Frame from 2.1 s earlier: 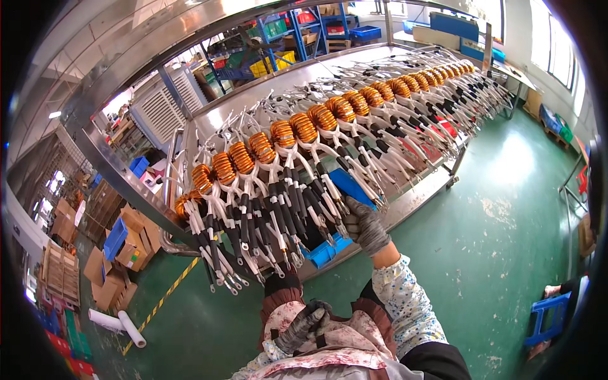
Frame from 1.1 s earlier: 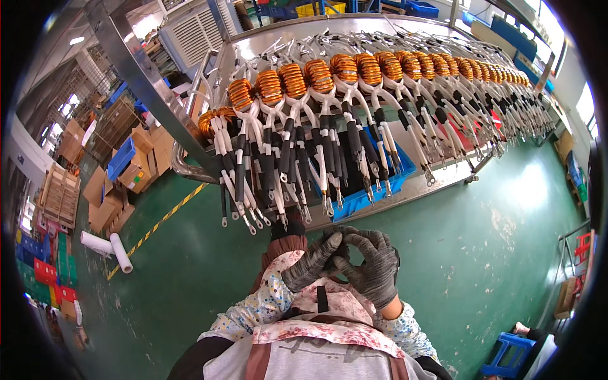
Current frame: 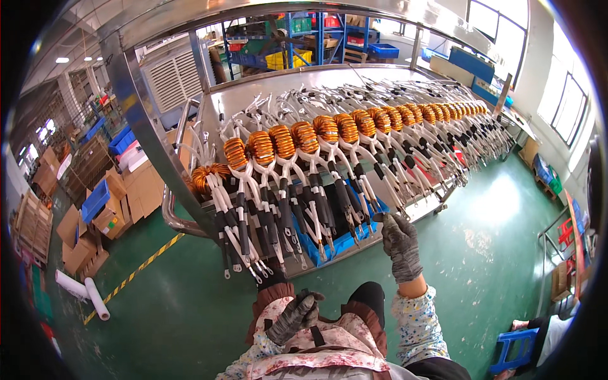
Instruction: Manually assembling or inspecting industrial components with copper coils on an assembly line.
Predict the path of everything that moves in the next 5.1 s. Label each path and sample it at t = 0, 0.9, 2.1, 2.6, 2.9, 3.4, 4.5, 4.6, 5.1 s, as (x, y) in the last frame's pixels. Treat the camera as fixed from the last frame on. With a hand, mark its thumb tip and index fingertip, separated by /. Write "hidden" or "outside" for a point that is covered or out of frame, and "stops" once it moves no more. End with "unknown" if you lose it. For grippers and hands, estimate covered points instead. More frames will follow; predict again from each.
black heat-shrink sleeve: (379, 218) (376, 202) (370, 229) (371, 226) (373, 225) (372, 209) (373, 203) (374, 204) (370, 200)
left hand: (309, 299)/(323, 298) (308, 301)/(321, 301) (317, 296)/(331, 289) (318, 298)/(331, 291) (317, 298)/(330, 292) (319, 301)/(332, 294) (312, 303)/(326, 295) stops
right hand: (388, 216)/(377, 220) (386, 196)/(376, 208) (374, 230)/(368, 230) (382, 228)/(368, 227) (383, 223)/(371, 224) (372, 203)/(365, 211) (373, 207)/(368, 207) (377, 206)/(371, 207) (376, 199)/(367, 204)

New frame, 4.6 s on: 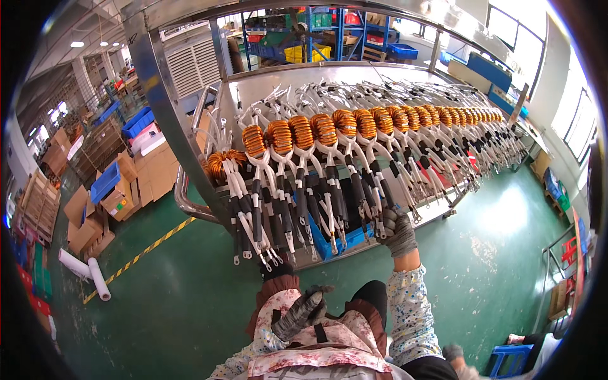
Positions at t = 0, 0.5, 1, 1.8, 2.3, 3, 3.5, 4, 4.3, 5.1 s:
bunch of black sleeves: (321, 291) (323, 293) (281, 302) (255, 319) (256, 330) (277, 323) (321, 304) (363, 282) (384, 268) (398, 252)
left hand: (318, 296)/(332, 289) (320, 296)/(333, 292) (293, 302)/(291, 303) (263, 322)/(258, 317) (266, 336)/(260, 333) (267, 317)/(284, 327) (298, 286)/(304, 292) (375, 247)/(384, 254) (373, 259)/(392, 266) (404, 248)/(409, 247)
right hand: (389, 204)/(383, 204) (389, 196)/(380, 201) (395, 203)/(390, 209) (291, 336)/(283, 327) (359, 335)/(358, 324) (329, 315)/(322, 313) (277, 287)/(277, 287) (357, 288)/(354, 287) (379, 270)/(378, 264) (413, 264)/(416, 253)

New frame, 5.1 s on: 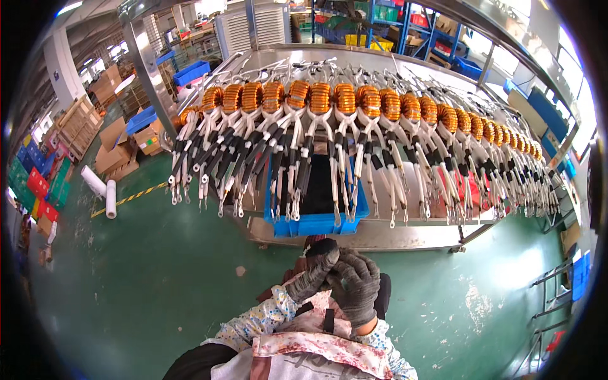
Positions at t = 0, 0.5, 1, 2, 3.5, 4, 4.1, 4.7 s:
bunch of black sleeves: (328, 255) (332, 254) (339, 227) (313, 231) (306, 280) (312, 275) (314, 272) (313, 268)
black heat-shrink sleeve: hidden hidden hidden (351, 211) (339, 192) (342, 181) stops
left hand: (332, 253)/(348, 257) (332, 245)/(349, 252) (342, 219)/(353, 218) (314, 224)/(318, 236) (304, 273)/(313, 278) (309, 270)/(320, 276) (309, 272)/(320, 276) (314, 268)/(320, 275)
right hand: (334, 275)/(338, 264) (330, 275)/(337, 269) (359, 175)/(361, 163) (362, 215)/(352, 212) (347, 200)/(347, 197) (354, 182)/(343, 187) stops

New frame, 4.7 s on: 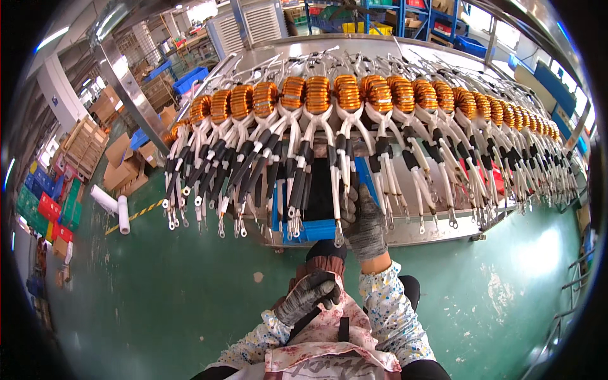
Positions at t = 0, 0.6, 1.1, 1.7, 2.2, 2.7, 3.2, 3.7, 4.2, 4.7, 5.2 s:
bunch of black sleeves: (328, 282) (342, 278) (326, 244) (330, 261) (333, 274) (338, 276) (335, 276) (341, 270) (340, 255) (338, 229) (341, 230)
black heat-shrink sleeve: hidden (361, 245) (343, 224) (361, 209) (356, 197) (358, 189) (358, 180) (353, 183) stops
black heat-shrink sleeve: hidden hidden hidden hidden hidden hidden hidden (360, 240) (385, 231) (350, 212) (350, 188)
left hand: (330, 283)/(336, 289) (342, 283)/(352, 280) (329, 250)/(339, 234) (334, 274)/(345, 255) (334, 287)/(347, 272) (339, 289)/(352, 273) (332, 278)/(348, 281) (340, 275)/(350, 279) (342, 264)/(357, 246) (347, 233)/(353, 213) (351, 235)/(357, 217)
right hand: (364, 185)/(352, 191) (368, 249)/(360, 243) (355, 229)/(347, 226) (361, 208)/(349, 216) (370, 184)/(356, 192) (376, 183)/(364, 192) (378, 188)/(361, 196) (370, 236)/(357, 243) (402, 237)/(379, 228) (356, 219)/(344, 215) (357, 190)/(356, 195)

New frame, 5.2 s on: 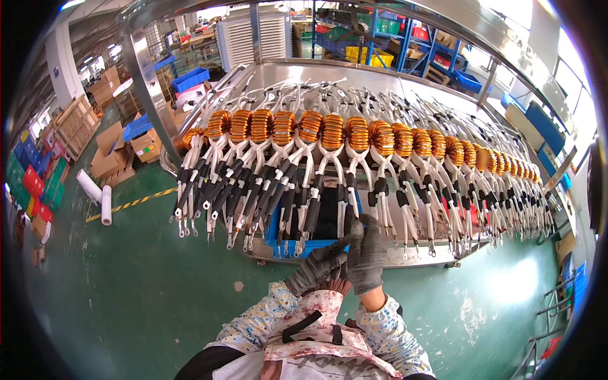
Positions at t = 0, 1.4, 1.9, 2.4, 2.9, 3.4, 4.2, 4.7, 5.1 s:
bunch of black sleeves: (334, 251) (333, 276) (350, 284) (339, 295) (341, 298) (337, 299) (344, 292) (347, 280) (356, 280)
black heat-shrink sleeve: hidden hidden (387, 252) (385, 247) (385, 232) (384, 231) (381, 221) hidden hidden
left hand: (343, 257)/(348, 241) (331, 280)/(341, 282) (352, 292)/(359, 291) (347, 292)/(352, 295) (348, 295)/(356, 295) (346, 297)/(353, 296) (346, 292)/(356, 294) (352, 284)/(362, 290) (358, 277)/(368, 284)
right hand: (356, 221)/(352, 223) (362, 239)/(349, 238) (398, 257)/(386, 254) (394, 250)/(383, 248) (387, 229)/(385, 226) (390, 228)/(381, 238) (390, 222)/(377, 220) (364, 278)/(364, 274) (369, 279)/(374, 274)

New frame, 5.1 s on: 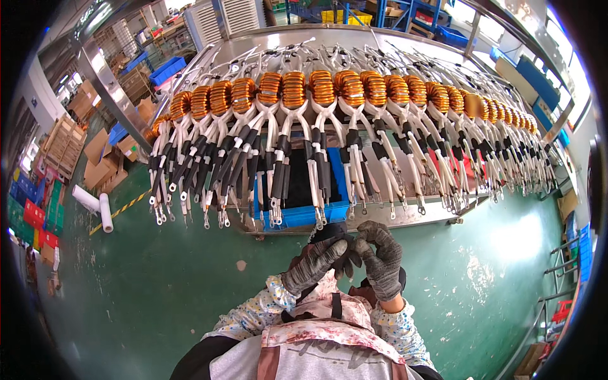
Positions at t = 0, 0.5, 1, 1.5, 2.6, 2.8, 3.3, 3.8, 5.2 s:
bunch of black sleeves: (342, 246) (342, 248) (342, 248) (341, 245) (355, 218) (354, 220) (328, 257) (331, 260) (327, 263)
black heat-shrink sleeve: hidden (357, 240) (356, 241) (351, 237) (370, 206) (369, 198) (361, 207) (369, 208) (364, 182)
left hand: (343, 244)/(357, 250) (347, 251)/(357, 249) (348, 253)/(352, 257) (347, 251)/(350, 253) (368, 213)/(368, 191) (368, 217)/(368, 197) (330, 265)/(338, 254) (332, 268)/(339, 259) (328, 270)/(336, 258)
right hand: (357, 244)/(361, 238) (365, 242)/(362, 235) (360, 246)/(353, 240) (355, 247)/(350, 238) (381, 213)/(372, 205) (375, 217)/(370, 208) (377, 211)/(362, 209) (377, 212)/(363, 216) (375, 182)/(357, 189)

